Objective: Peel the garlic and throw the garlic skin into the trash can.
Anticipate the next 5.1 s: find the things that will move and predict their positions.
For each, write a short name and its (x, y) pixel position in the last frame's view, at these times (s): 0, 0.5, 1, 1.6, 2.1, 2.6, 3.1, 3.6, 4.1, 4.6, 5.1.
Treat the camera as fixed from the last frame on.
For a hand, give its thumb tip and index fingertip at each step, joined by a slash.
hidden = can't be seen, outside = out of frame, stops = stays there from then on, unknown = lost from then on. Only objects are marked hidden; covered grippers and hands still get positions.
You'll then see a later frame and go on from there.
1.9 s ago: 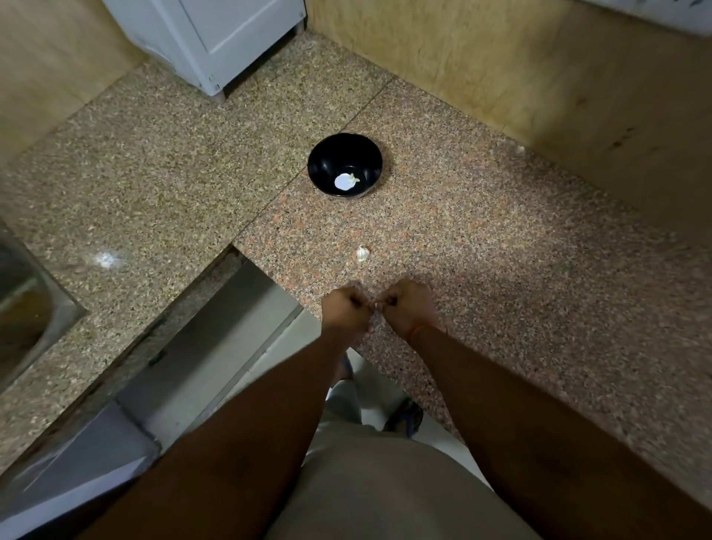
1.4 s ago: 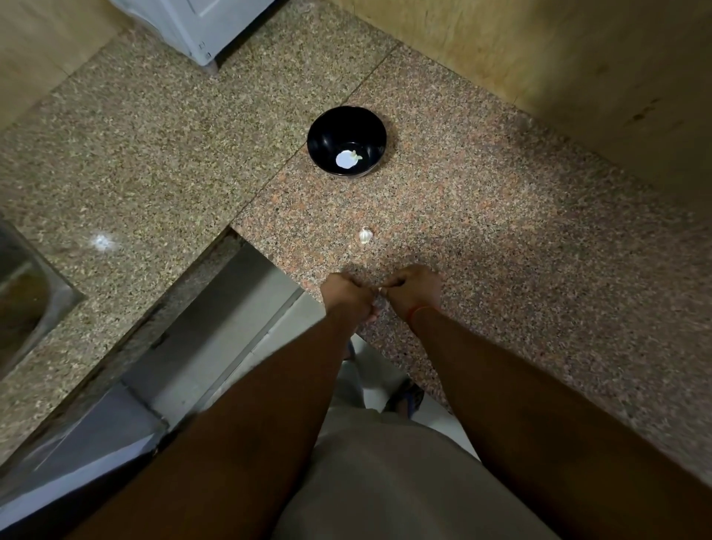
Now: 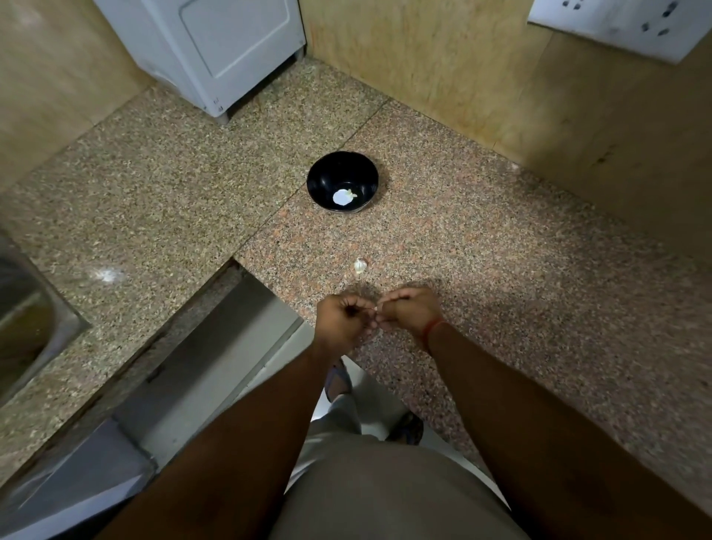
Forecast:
small garlic clove: (377, 308) (375, 307) (375, 303) (375, 301) (378, 300) (384, 299) (381, 297) (382, 295) (381, 295) (386, 292) (385, 299)
left hand: (367, 314)/(373, 313) (365, 313)/(367, 316) (360, 308)/(367, 315) (361, 304)/(366, 310) (360, 295)/(364, 303) (371, 306)/(372, 315) (373, 302)/(376, 310) (375, 303)/(377, 309) (376, 302)/(375, 307) (368, 305)/(362, 319) (377, 303)/(379, 308)
right hand: (383, 317)/(382, 309) (376, 312)/(379, 303) (376, 305)/(376, 299) (375, 302)/(376, 296) (384, 306)/(383, 293) (384, 308)/(386, 299) (383, 305)/(384, 294) (384, 305)/(385, 296) (383, 305)/(385, 295) (385, 301)/(384, 290) (387, 307)/(388, 297)

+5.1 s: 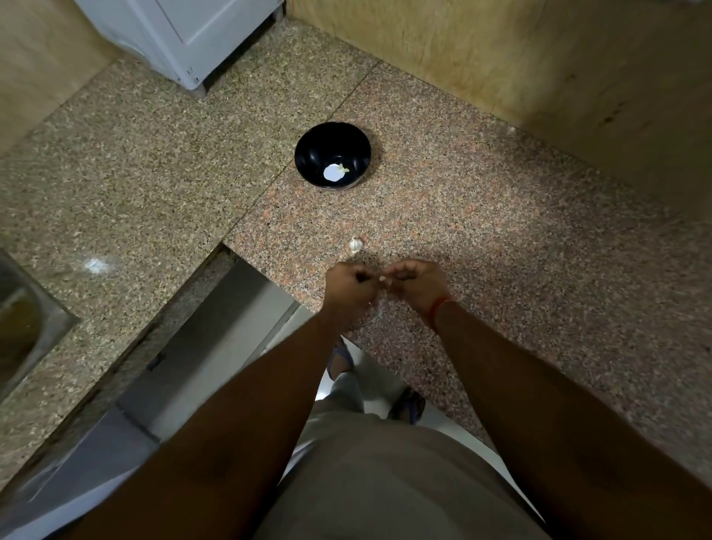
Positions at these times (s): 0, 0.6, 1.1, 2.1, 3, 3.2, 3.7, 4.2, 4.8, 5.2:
small garlic clove: (383, 278) (386, 276) (385, 274) (390, 273) (391, 271) (392, 268) (393, 268) (391, 268) (397, 271) (395, 276)
left hand: (375, 284)/(378, 288) (382, 283)/(382, 286) (378, 284)/(378, 287) (385, 272)/(381, 283) (383, 276)/(385, 284) (382, 277)/(386, 283) (383, 273)/(386, 283) (382, 275)/(383, 281) (369, 268)/(364, 289) (390, 278)/(392, 278)
right hand: (386, 287)/(386, 277) (389, 284)/(387, 273) (386, 284)/(385, 272) (391, 280)/(392, 271) (394, 276)/(394, 269) (396, 273)/(395, 267) (398, 275)/(397, 267) (391, 276)/(392, 268) (403, 275)/(397, 272) (398, 277)/(394, 277)

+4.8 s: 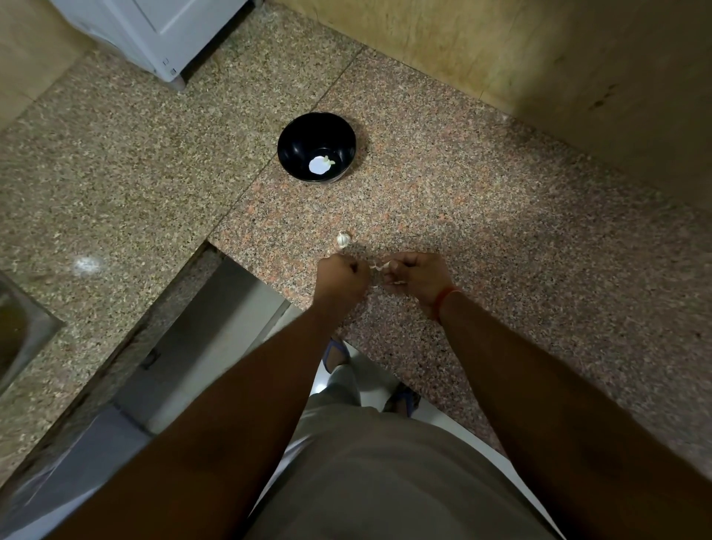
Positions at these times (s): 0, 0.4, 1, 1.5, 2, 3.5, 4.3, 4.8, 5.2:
small garlic clove: (385, 265) (384, 270) (381, 267) (379, 267) (385, 266) (401, 257) (388, 265) (380, 271) (380, 271)
papery garlic skin pieces: (376, 268) (376, 268) (376, 267) (376, 267) (370, 268) (367, 290) (360, 294) (356, 299) (354, 303)
left hand: (357, 263)/(352, 285) (378, 273)/(380, 272) (373, 271)/(367, 282) (371, 270)/(368, 278) (361, 268)/(358, 278) (338, 283)/(349, 286) (353, 301)/(361, 293) (330, 320)/(336, 301) (320, 320)/(327, 305)
right hand: (391, 269)/(385, 266) (387, 271)/(383, 272) (384, 277)/(382, 273) (384, 272)/(381, 271) (389, 266)/(384, 266) (399, 260)/(396, 261) (370, 294)/(364, 293) (385, 302)/(380, 308) (361, 311)/(351, 309)

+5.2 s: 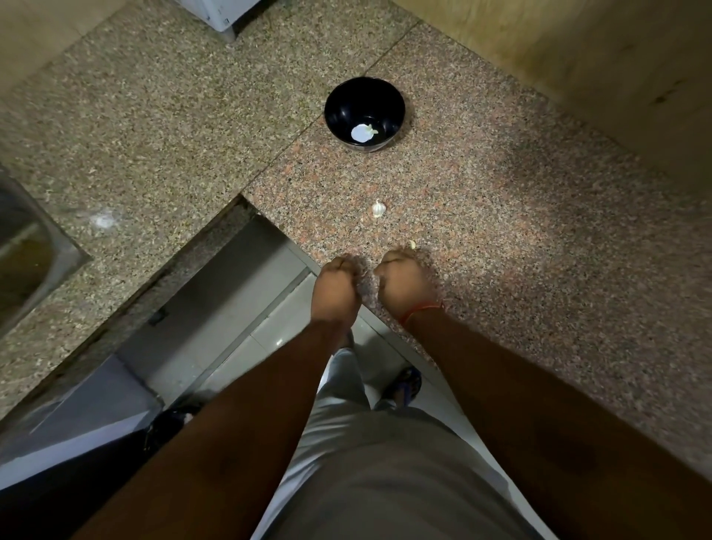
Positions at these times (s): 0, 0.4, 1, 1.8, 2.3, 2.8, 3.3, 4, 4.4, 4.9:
papery garlic skin pieces: (384, 272) (380, 276) (362, 300) (206, 379) (121, 450) (168, 451) hidden hidden hidden hidden
left hand: (347, 284)/(356, 272) (335, 280)/(344, 272) (343, 293)/(349, 286) (206, 381)/(210, 382) (128, 459)/(131, 455) (174, 459)/(172, 452) (178, 462)/(176, 455) (158, 477)/(165, 459) (128, 474)/(132, 465) (75, 445)/(72, 421)
right hand: (390, 280)/(380, 278) (379, 284)/(379, 267) (377, 301)/(370, 303) (215, 385)/(215, 371) (135, 451)/(131, 441) (173, 444)/(165, 446) (176, 451)/(158, 450) (176, 447)/(162, 439) (142, 460)/(131, 451) (95, 429)/(81, 398)

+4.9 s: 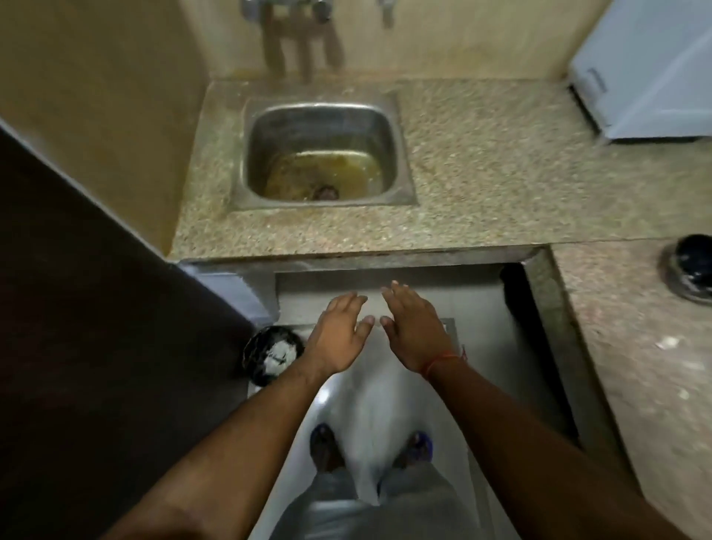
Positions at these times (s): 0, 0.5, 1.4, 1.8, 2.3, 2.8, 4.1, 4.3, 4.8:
white garlic bulb: (667, 343) (667, 343) (667, 343) (667, 343) (667, 343) (665, 347) (683, 344) stops
small garlic clove: (683, 394) (683, 394) outside outside outside (683, 283) stops
small garlic clove: hidden hidden hidden hidden hidden hidden hidden (685, 352) (688, 381)
left hand: (370, 315)/(363, 296) (625, 349)/(605, 319) (647, 359)/(645, 345) (648, 330)/(650, 313) (647, 324)/(656, 307) (659, 342)/(664, 342) (674, 342)/(669, 347) (670, 339)/(668, 342) (668, 348)/(668, 337)
right hand: (384, 316)/(386, 288) (638, 358)/(653, 326) (705, 399)/(696, 398) outside outside (673, 351)/(669, 346) (695, 351)/(704, 359) (687, 358)/(694, 362) (677, 383)/(691, 379)

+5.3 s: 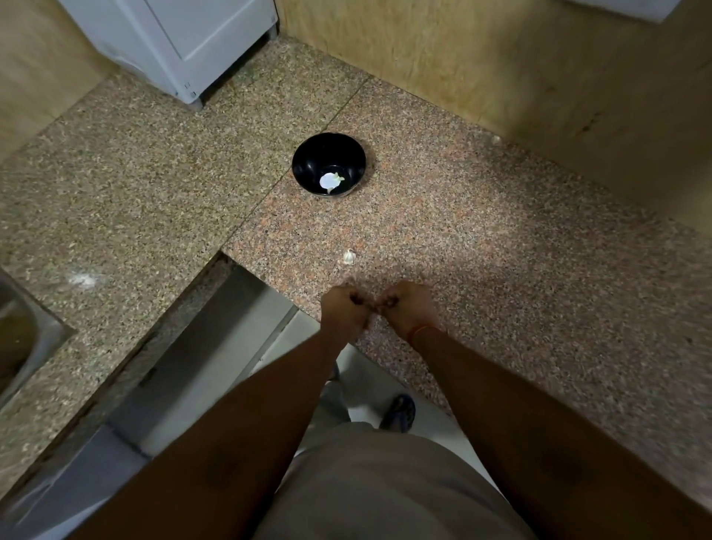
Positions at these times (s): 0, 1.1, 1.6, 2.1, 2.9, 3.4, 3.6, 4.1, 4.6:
small garlic clove: (375, 305) (376, 305) (378, 299) (380, 296) (381, 290) (388, 290) (393, 289) (394, 281) (396, 278)
left hand: (367, 308)/(368, 315) (373, 305)/(371, 316) (371, 299)/(370, 311) (369, 299)/(371, 310) (371, 292)/(370, 301) (369, 286)/(372, 296) (378, 285)/(376, 294) (385, 288)/(388, 287) (387, 282)/(390, 284)
right hand: (381, 309)/(377, 306) (381, 309)/(380, 306) (381, 305)/(380, 297) (381, 302)/(379, 294) (385, 294)/(385, 290) (395, 294)/(395, 291) (396, 291)/(396, 288) (399, 291)/(399, 283) (401, 285)/(398, 277)

